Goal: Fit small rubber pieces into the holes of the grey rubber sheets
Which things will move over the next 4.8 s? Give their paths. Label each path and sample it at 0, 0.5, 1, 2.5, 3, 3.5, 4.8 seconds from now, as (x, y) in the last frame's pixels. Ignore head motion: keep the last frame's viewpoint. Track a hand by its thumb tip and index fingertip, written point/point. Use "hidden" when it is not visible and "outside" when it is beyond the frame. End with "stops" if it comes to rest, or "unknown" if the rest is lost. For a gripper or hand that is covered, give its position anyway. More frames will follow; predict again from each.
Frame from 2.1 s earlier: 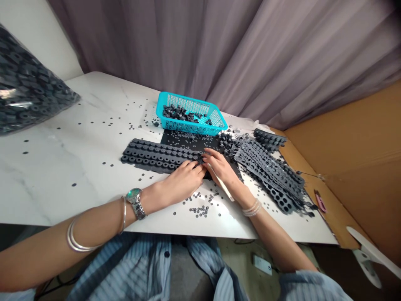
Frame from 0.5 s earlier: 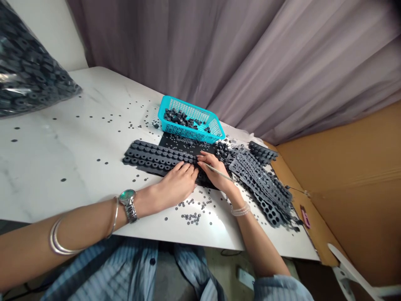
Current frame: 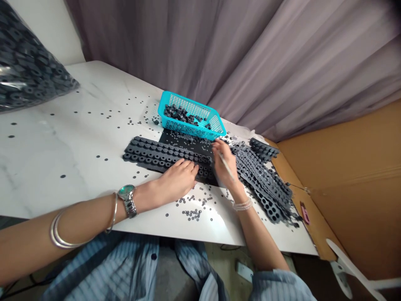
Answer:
white pen-shaped tool: (226, 166) (226, 169) (218, 175) (217, 179) (238, 168) (222, 167) (222, 170)
right hand: (216, 149)/(213, 146) (206, 160)/(204, 160) (201, 162)/(198, 162) (201, 164)/(198, 163) (226, 154)/(223, 153) (204, 157)/(203, 158) (204, 160)/(202, 160)

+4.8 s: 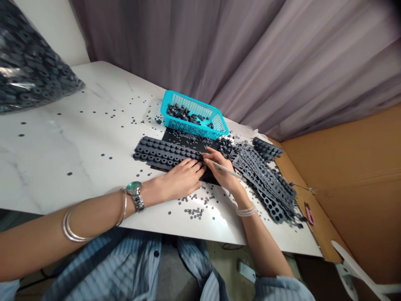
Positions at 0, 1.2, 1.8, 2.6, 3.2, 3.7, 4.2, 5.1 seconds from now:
white pen-shaped tool: (224, 169) (253, 162) (222, 164) (211, 177) (258, 162) (224, 167) (215, 174) (235, 165)
right hand: (207, 159)/(205, 159) (235, 152)/(235, 159) (203, 154)/(201, 155) (198, 159)/(193, 159) (238, 148)/(235, 154) (204, 157)/(202, 158) (203, 156)/(200, 155) (217, 153)/(213, 153)

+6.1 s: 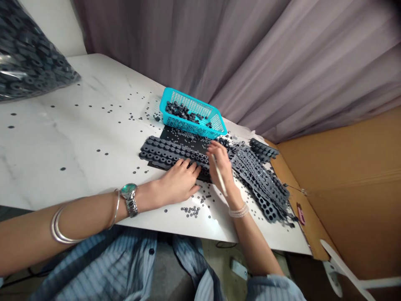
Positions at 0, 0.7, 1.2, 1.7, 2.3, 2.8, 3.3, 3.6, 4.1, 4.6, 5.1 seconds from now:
white pen-shaped tool: (219, 176) (221, 163) (216, 167) (233, 162) (222, 168) (213, 172) (249, 162) (224, 163) (215, 169) (236, 162) (220, 171)
right hand: (210, 153)/(206, 151) (204, 154)/(202, 155) (198, 155)/(196, 155) (224, 147)/(221, 144) (203, 158)/(201, 158) (199, 157)/(197, 156) (232, 152)/(232, 159) (207, 153)/(204, 154) (197, 156)/(195, 156) (224, 149)/(222, 148) (199, 161)/(196, 161)

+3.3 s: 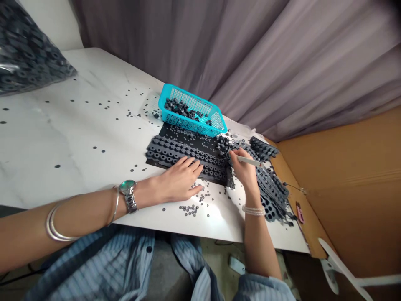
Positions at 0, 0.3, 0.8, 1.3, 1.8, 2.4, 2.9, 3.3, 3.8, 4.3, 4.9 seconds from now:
white pen-shaped tool: (249, 161) (223, 162) (214, 167) (236, 160) (219, 169) (217, 172) (227, 169) (217, 173) (216, 178) (252, 161) (215, 171)
left hand: (204, 185)/(204, 166) (198, 175)/(196, 162) (199, 177)/(195, 163) (200, 179)/(195, 162) (200, 178)/(196, 165) (200, 178)/(195, 165) (200, 180)/(195, 165) (202, 181)/(195, 165) (201, 181)/(195, 164) (201, 176)/(199, 160) (199, 178)/(194, 165)
right hand: (232, 150)/(231, 158) (206, 151)/(204, 152) (197, 154)/(194, 154) (224, 147)/(221, 146) (198, 159)/(195, 159) (197, 159)/(195, 159) (214, 152)/(210, 148) (199, 161)/(195, 159) (206, 155)/(201, 153) (234, 149)/(229, 150) (197, 159)/(194, 158)

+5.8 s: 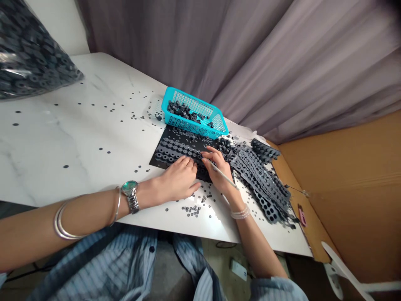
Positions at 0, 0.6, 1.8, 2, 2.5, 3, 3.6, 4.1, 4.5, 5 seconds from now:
white pen-shaped tool: (222, 173) (208, 181) (211, 172) (224, 164) (218, 164) (209, 169) (230, 160) (216, 170) (207, 178) (238, 161)
right hand: (205, 158)/(202, 157) (197, 160)/(191, 158) (198, 156)/(195, 156) (216, 148)/(213, 147) (199, 153)/(197, 154) (194, 156)/(191, 155) (214, 149)/(212, 152) (198, 160)/(195, 160) (194, 159)/(189, 159) (225, 151)/(225, 154)

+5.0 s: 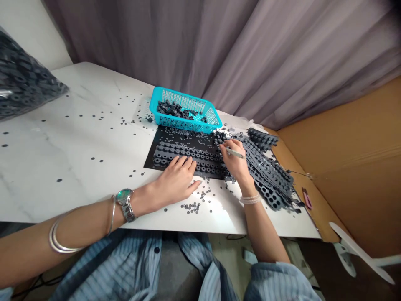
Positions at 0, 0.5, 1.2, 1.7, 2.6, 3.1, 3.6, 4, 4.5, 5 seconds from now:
white pen-shaped tool: (234, 152) (211, 157) (200, 161) (219, 155) (206, 168) (225, 151) (209, 161) (215, 161) (227, 148) (220, 153)
grey perforated rubber sheet: (194, 156) (186, 153) (182, 151) (191, 155) (187, 154) (194, 158) (187, 154) (186, 154) (196, 159) (195, 159)
left hand: (200, 178)/(196, 163) (195, 174)/(188, 163) (196, 177)/(189, 164) (198, 177)/(190, 165) (196, 179)/(190, 168) (199, 179)/(191, 165) (199, 180)/(194, 163) (199, 180)/(193, 163) (199, 179)/(191, 166) (196, 174)/(187, 163)
right hand: (220, 144)/(220, 148) (189, 151)/(187, 152) (185, 147)/(182, 148) (198, 149)/(196, 151) (189, 153)/(186, 154) (203, 144)/(202, 149) (190, 156)/(188, 157) (192, 155)/(189, 155) (210, 139)/(206, 146) (198, 146)/(195, 147)

